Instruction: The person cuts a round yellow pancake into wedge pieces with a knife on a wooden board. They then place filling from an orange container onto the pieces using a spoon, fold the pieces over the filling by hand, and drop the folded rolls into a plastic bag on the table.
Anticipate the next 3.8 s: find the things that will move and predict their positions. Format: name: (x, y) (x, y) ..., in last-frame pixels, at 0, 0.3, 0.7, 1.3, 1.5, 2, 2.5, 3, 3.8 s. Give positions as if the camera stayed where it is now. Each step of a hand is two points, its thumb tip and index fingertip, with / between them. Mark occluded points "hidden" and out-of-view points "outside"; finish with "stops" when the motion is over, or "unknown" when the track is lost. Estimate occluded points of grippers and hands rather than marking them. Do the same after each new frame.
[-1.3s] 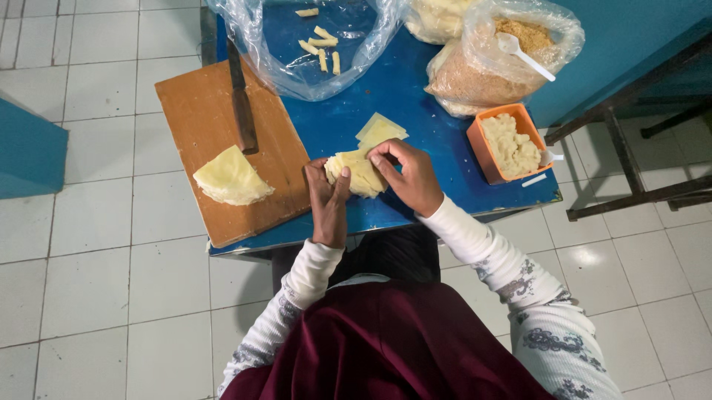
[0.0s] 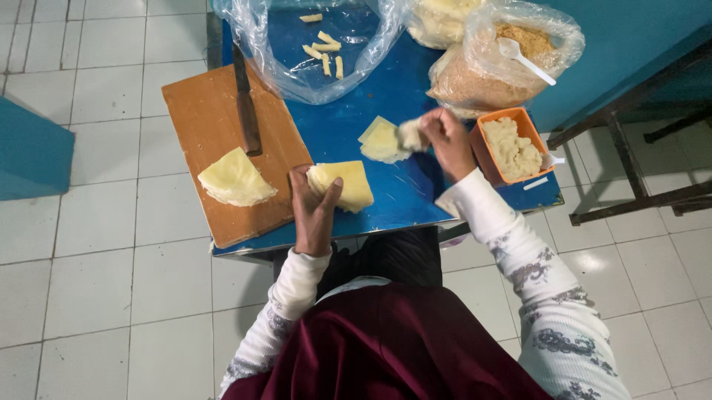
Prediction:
stack of yellow pancake wedges: (343, 184) (331, 182) (331, 181) (353, 176) (354, 178) (364, 178) (362, 177) (362, 180) (333, 180)
thin yellow pancake wedge: (413, 134) (387, 143) stops
thin yellow pancake wedge: hidden hidden hidden hidden hidden hidden (368, 171) (369, 171) (384, 155)
left hand: (339, 180)/(319, 168) (326, 178)/(305, 168) (325, 175)/(304, 166) (329, 171)/(328, 165) (341, 172)/(337, 166) (362, 173)/(346, 161) (369, 178)/(345, 160) (369, 179)/(344, 164) (328, 182)/(307, 171)
right hand: (423, 120)/(422, 122) (391, 163)/(388, 153) (388, 171)/(382, 155) (379, 173)/(375, 159) (361, 186)/(366, 175) (376, 176)/(377, 172) (379, 173)/(381, 170) (379, 175)/(380, 173) (395, 178)/(389, 165)

